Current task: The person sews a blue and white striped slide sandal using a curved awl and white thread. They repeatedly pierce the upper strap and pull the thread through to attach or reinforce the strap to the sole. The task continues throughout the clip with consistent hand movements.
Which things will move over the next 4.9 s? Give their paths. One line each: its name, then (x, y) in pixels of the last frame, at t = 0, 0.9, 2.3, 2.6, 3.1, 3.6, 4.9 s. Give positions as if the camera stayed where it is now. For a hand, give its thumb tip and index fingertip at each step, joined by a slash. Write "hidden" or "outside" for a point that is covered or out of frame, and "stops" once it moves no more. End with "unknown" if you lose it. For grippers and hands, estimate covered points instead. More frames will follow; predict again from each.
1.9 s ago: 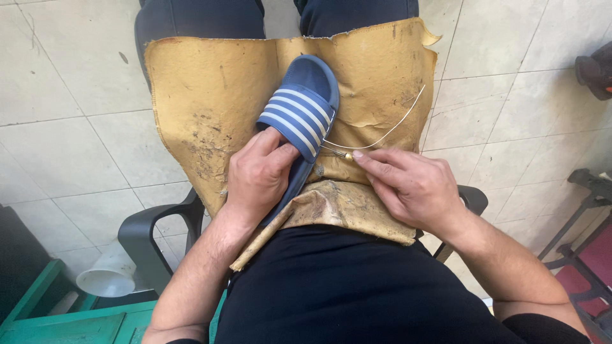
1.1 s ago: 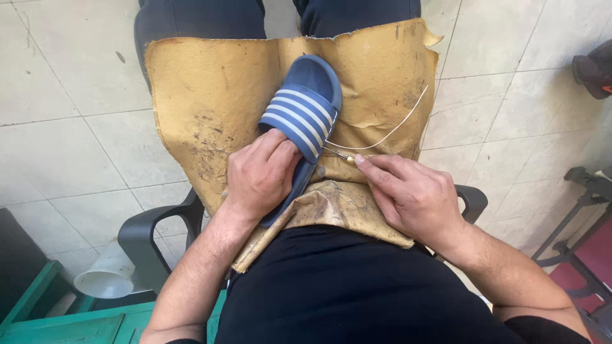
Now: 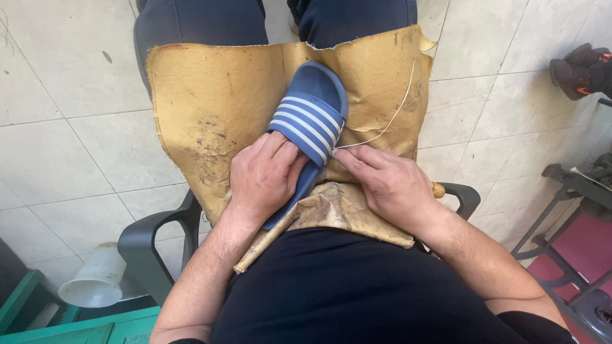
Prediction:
blue and white striped slide sandal: (306, 131) (308, 138) (324, 119) (325, 118) (328, 121) (326, 119) (313, 139)
wooden-handled awl: (437, 190) (352, 172) hidden hidden hidden hidden hidden
white thread: (386, 129) (391, 136) (397, 134) (396, 134) (396, 132) (393, 128) (344, 159)
left hand: (305, 151)/(297, 155) (299, 153)/(297, 157) (339, 148)/(337, 154) (345, 157)/(343, 161) (353, 158)/(348, 161) (350, 157)/(347, 158) (306, 155)/(305, 165)
right hand: (356, 168)/(333, 154) (357, 204)/(341, 154) (363, 153)/(358, 146) (357, 156)/(352, 151) (354, 162)/(351, 161) (351, 155)/(350, 150) (351, 133)/(352, 95)

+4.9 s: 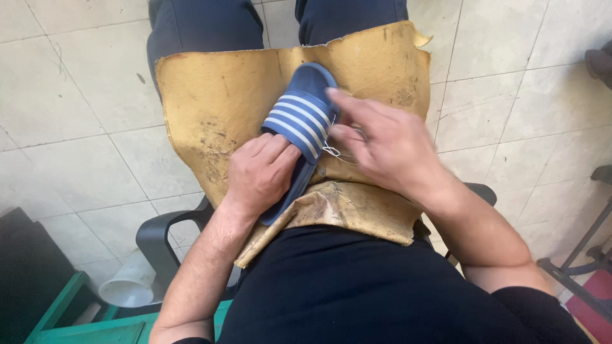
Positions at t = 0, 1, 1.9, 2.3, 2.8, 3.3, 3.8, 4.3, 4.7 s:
wooden-handled awl: hidden hidden hidden hidden hidden (460, 207) (369, 170) (362, 172) (361, 170)
white thread: (332, 151) (322, 142) (330, 165) (342, 168) (342, 157) (361, 148) stops
left hand: (292, 148)/(294, 158) (261, 146)/(278, 165) (254, 137)/(272, 159) (278, 142)/(286, 161) (247, 147)/(265, 164) (245, 171)/(221, 154) (313, 165)/(305, 155) stops
right hand: (336, 126)/(333, 88) (331, 179)/(323, 149) (346, 189)/(355, 197) (350, 177)/(361, 193) (383, 181)/(379, 195) (539, 149)/(507, 165) (386, 196)/(373, 166) (382, 192)/(368, 177) (383, 189)/(368, 175)

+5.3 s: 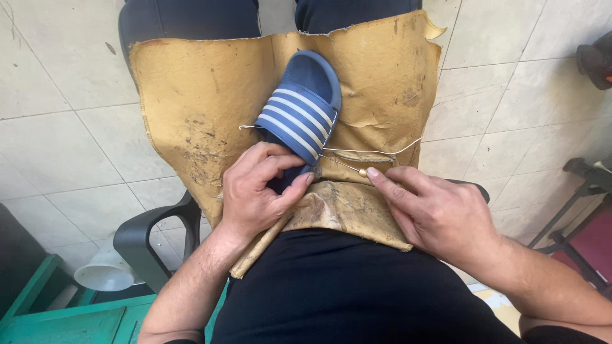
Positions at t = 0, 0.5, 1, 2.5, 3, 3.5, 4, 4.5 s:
blue and white striped slide sandal: (296, 123) (289, 120) (288, 121) (291, 141) (290, 135) (284, 140) (287, 133) (276, 136)
wooden-handled awl: (363, 172) (357, 167) (346, 163) (350, 162) (346, 163) (346, 165) (343, 168) (339, 169)
white thread: (365, 151) (365, 151) (365, 151) (344, 147) (343, 144) (345, 147) (363, 150) (357, 153)
left hand: (310, 172)/(303, 161) (303, 169)/(298, 161) (300, 168)/(296, 160) (280, 159)/(280, 157) (277, 140)/(279, 132) (288, 153)/(292, 158) (290, 155)/(290, 157) (282, 172)/(291, 162)
right hand: (390, 196)/(371, 179) (384, 190)/(362, 172) (373, 182)/(351, 166) (375, 177)/(358, 168) (370, 178)/(353, 168) (369, 179)/(352, 166) (361, 190)/(348, 174) (356, 189)/(342, 174)

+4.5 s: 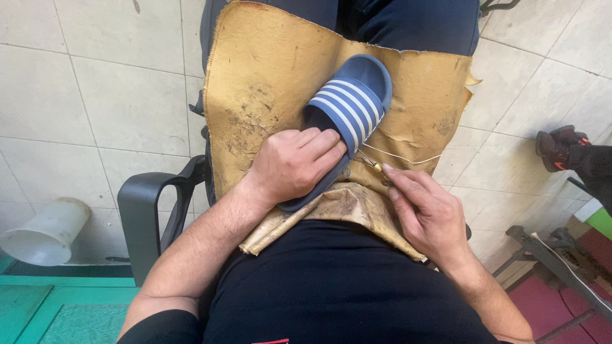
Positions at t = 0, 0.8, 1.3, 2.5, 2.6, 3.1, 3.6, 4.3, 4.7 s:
blue and white striped slide sandal: (345, 118) (348, 117) (351, 119) (367, 118) (368, 117) (370, 114) (367, 112) (374, 114) (374, 114)
wooden-handled awl: (378, 167) (453, 200) (459, 216) (379, 167) (379, 167) hidden hidden hidden hidden
white thread: (398, 157) (432, 155) (413, 158) (381, 149) (381, 149) (385, 150) (378, 146) (377, 155) (381, 152)
left hand: (339, 152)/(341, 148) (341, 139)/(336, 139) (346, 141)/(339, 145) (372, 160)/(375, 156) (382, 159)/(377, 158) (386, 159)/(378, 160) (380, 153)/(374, 152) (389, 160)/(380, 160) (390, 160)/(381, 158)
right hand: (389, 189)/(380, 172) (376, 158)/(366, 153) (389, 176)/(369, 154) (380, 162)/(385, 153) (380, 161)/(385, 154) (383, 162)/(381, 157) (380, 164)/(382, 154) (383, 155)/(383, 152) (384, 155)/(383, 151)

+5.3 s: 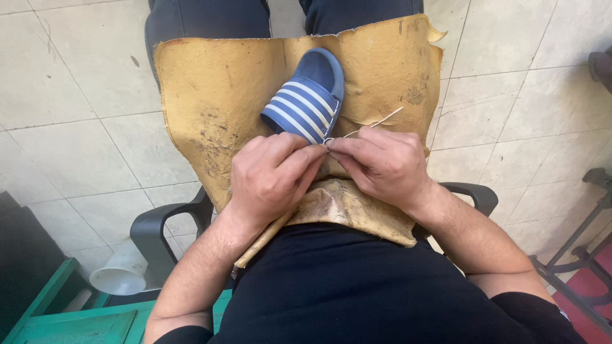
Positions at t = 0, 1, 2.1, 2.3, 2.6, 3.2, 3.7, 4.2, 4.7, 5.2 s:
blue and white striped slide sandal: (301, 114) (298, 119) (299, 117) (299, 113) (296, 113) (303, 117) (303, 119) (300, 125) (303, 131) (303, 131)
wooden-handled awl: hidden hidden hidden hidden hidden hidden hidden hidden (469, 187) (423, 192)
white thread: (371, 125) (336, 155) (338, 155) (335, 151) (335, 150) (343, 154) (332, 152) (348, 158) (356, 156) (355, 160)
left hand: (322, 152)/(320, 149) (297, 136)/(286, 152) (280, 146)/(288, 152) (276, 136)/(284, 146) (274, 144)/(283, 159) (269, 133)/(280, 147) (272, 129)/(280, 142) (261, 138)/(273, 148) (263, 159)/(242, 146) (271, 148)/(263, 137)
right hand: (334, 146)/(330, 142) (324, 120)/(314, 75) (326, 118)/(317, 80) (324, 115)/(315, 77) (319, 115)/(312, 81) (365, 165)/(359, 170) (336, 165)/(344, 180) (372, 179)/(367, 188) (485, 135)/(469, 145) (430, 204)/(409, 177)

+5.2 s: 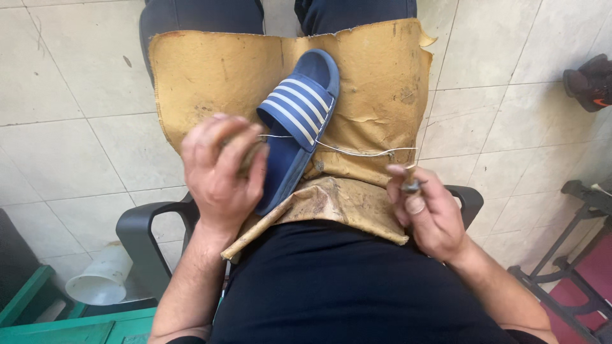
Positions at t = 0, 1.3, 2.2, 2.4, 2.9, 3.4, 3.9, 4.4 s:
blue and white striped slide sandal: (295, 121) (295, 110) stops
wooden-handled awl: (411, 184) (356, 164) stops
left hand: (264, 137)/(256, 125) (305, 158)/(299, 144) (302, 158)/(298, 143) stops
right hand: (418, 196)/(398, 171) (380, 185)/(363, 171) (380, 187)/(365, 171) (380, 186)/(365, 172) (378, 186)/(363, 172) (378, 186)/(363, 172) (379, 185)/(364, 171) (383, 191)/(363, 164)

